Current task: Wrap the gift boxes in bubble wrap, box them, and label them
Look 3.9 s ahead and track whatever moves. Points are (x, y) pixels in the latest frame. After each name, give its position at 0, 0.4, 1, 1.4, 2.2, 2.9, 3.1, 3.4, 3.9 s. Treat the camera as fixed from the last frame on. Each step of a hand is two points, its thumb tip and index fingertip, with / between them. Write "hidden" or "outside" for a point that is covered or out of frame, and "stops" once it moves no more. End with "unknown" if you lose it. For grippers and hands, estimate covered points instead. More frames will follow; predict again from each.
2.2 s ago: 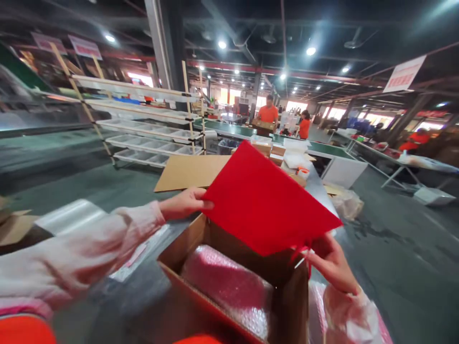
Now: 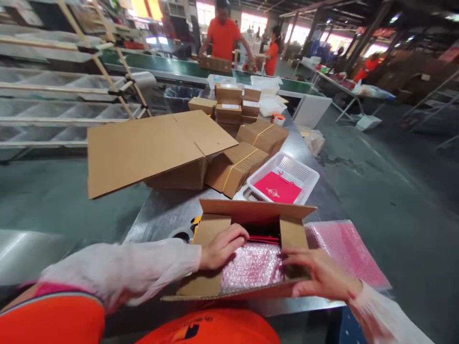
brown cardboard shipping box: (245, 253) (242, 272) (249, 252) (253, 240) (244, 272) (244, 256) (246, 254) (248, 254) (249, 247)
left hand: (244, 239)/(246, 244) (244, 283)/(266, 283) unknown
right hand: (293, 304)/(283, 283) outside/(275, 305) unknown

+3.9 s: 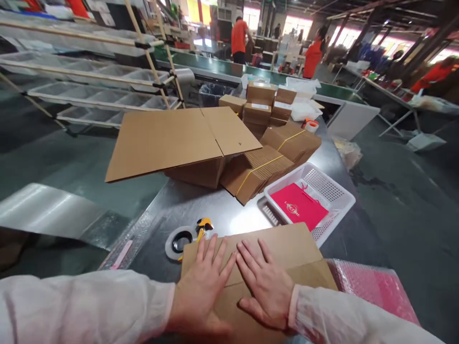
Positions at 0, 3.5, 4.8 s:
brown cardboard shipping box: (255, 279) (237, 277) (208, 278)
yellow tape dispenser: (188, 240) (206, 308) (148, 287)
left hand: (227, 341)/(238, 259) outside/(219, 305) (116, 333)/(136, 314)
right hand: (236, 313)/(232, 260) (284, 240)/(289, 244) (180, 263)/(205, 235)

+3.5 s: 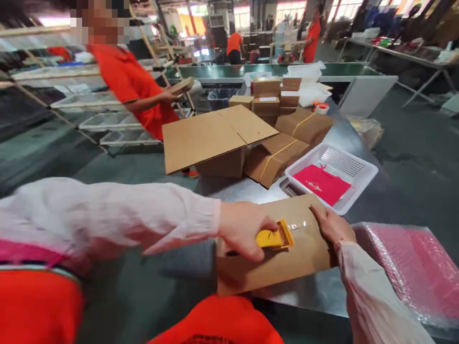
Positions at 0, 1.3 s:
brown cardboard shipping box: (276, 241) (257, 232)
yellow tape dispenser: (265, 239) (207, 251)
left hand: (255, 258)/(274, 237) (197, 278)/(205, 268)
right hand: (312, 204)/(317, 211) (232, 227)/(246, 207)

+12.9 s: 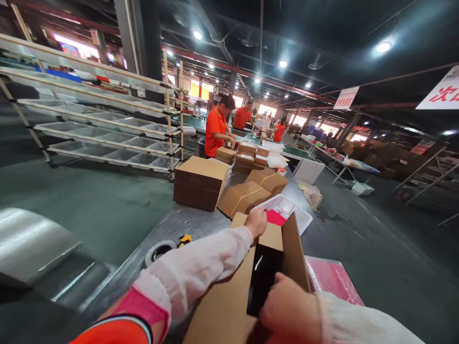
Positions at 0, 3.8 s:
yellow tape dispenser: (166, 250) (286, 214)
foldable brown cardboard carton: (255, 282) (226, 260)

